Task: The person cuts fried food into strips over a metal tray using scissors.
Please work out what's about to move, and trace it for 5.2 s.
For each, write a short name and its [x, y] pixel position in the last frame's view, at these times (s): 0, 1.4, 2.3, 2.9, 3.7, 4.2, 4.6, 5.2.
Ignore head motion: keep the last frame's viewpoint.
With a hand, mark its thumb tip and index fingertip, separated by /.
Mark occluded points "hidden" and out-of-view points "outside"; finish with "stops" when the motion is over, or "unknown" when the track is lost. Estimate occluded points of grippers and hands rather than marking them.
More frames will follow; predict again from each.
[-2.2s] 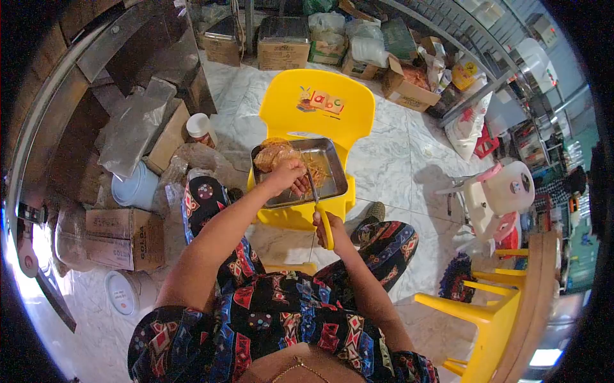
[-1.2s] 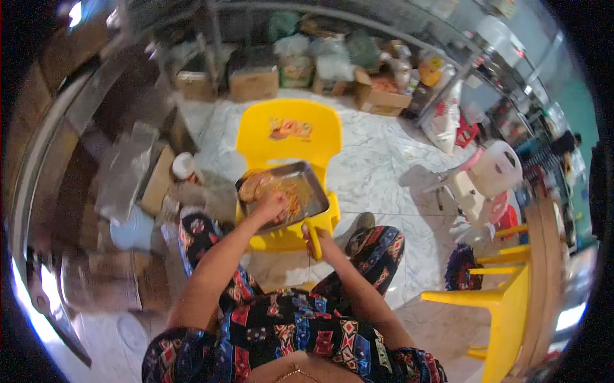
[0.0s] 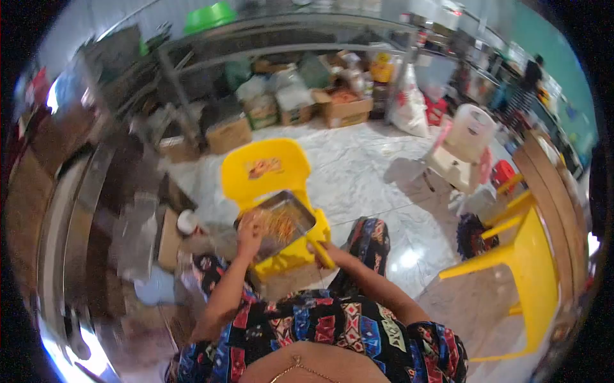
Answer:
yellow-handled scissors: [317, 247] [302, 238] [295, 244] stops
golden fried patty: [254, 222] [259, 219] [262, 229] [266, 231] [262, 230] [261, 231] [261, 231] [265, 233]
right hand: [309, 247]/[311, 253] [303, 245]/[305, 253] [295, 251]/[296, 254] [295, 250]/[303, 257] [292, 249]/[297, 254] [290, 252]/[295, 258] [290, 252]/[295, 257] [293, 252]/[302, 258]

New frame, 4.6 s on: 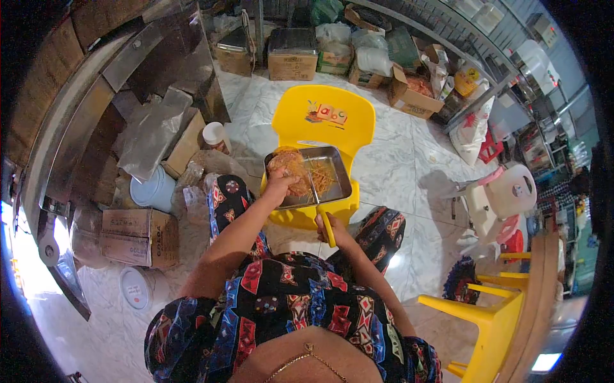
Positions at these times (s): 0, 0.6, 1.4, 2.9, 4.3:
golden fried patty: [294, 179] [296, 183] [303, 188] [299, 186] [295, 178]
left hand: [298, 178]/[296, 166] [300, 181]/[297, 167] [306, 189]/[308, 177] [304, 186]/[304, 171] [298, 176]/[297, 164]

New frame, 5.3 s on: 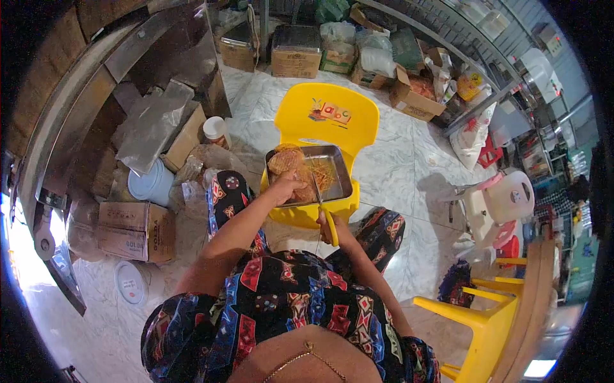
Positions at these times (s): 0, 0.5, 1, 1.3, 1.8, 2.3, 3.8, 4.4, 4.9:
left hand: [305, 184]/[301, 165] [304, 187]/[303, 171] [309, 190]/[312, 176] [310, 193]/[314, 179] [299, 173]/[298, 160] [300, 176]/[299, 162] [309, 191]/[311, 176] [301, 173]/[300, 160] [301, 177]/[297, 160]

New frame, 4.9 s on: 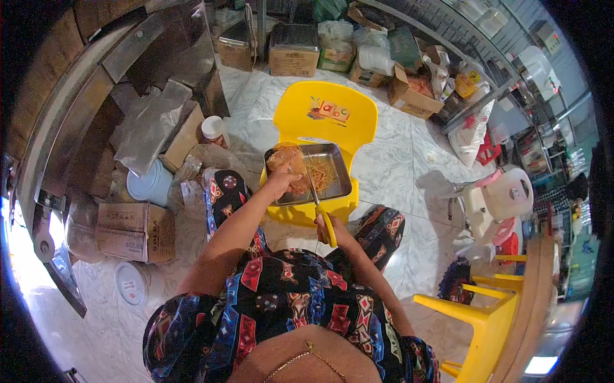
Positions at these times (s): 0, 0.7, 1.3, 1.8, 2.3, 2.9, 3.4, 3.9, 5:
golden fried patty: [295, 176] [298, 184] [303, 188] [304, 188] [293, 174] [294, 176] [297, 182] [301, 186] [293, 173]
left hand: [300, 176]/[295, 158] [304, 183]/[303, 167] [308, 188]/[311, 174] [306, 181]/[308, 171] [297, 169]/[294, 156] [298, 173]/[296, 160] [301, 176]/[301, 166] [307, 182]/[309, 173] [296, 169]/[294, 158]

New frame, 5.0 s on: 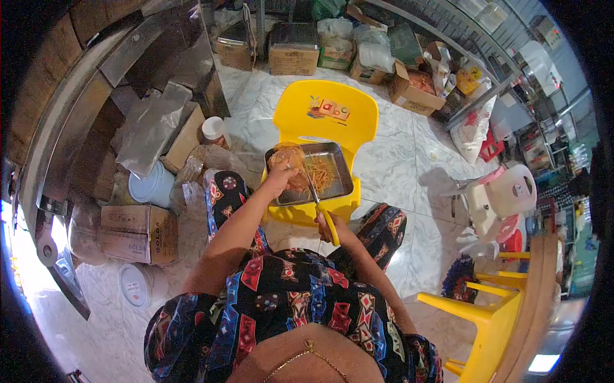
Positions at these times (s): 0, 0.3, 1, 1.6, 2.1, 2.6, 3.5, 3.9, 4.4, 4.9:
yellow-handled scissors: [319, 206] [321, 208] [321, 207] [321, 201] [336, 199] [321, 204] stops
golden fried patty: [294, 172] [293, 174] [299, 183] [302, 188] [292, 168] [293, 170] [292, 171] [294, 175] stops
left hand: [296, 169]/[295, 157] [297, 171]/[295, 158] [304, 178]/[301, 165] [306, 182]/[310, 175] [293, 168]/[291, 157] [293, 167]/[292, 156] [297, 169]/[296, 157] [298, 172]/[296, 159] [297, 168]/[297, 161] [300, 172]/[301, 167]
right hand: [319, 214]/[318, 222] [318, 216]/[322, 226] [316, 214]/[322, 223] [315, 207]/[319, 216] [335, 201]/[330, 210] [318, 212]/[317, 219] [316, 214]/[316, 221] [315, 216]/[317, 224] [315, 218]/[323, 226] [312, 215]/[319, 222]

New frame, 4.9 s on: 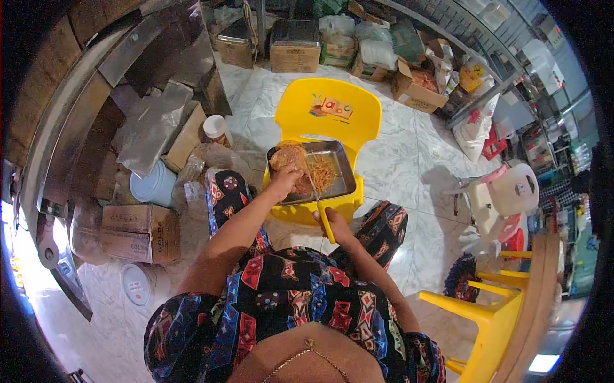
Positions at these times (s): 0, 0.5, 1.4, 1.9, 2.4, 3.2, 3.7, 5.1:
left hand: [302, 171]/[304, 165] [307, 176]/[309, 174] [301, 168]/[303, 165] [295, 163]/[295, 157] [296, 164]/[296, 158] [302, 170]/[304, 166] [305, 173]/[310, 171] [301, 171]/[297, 153]

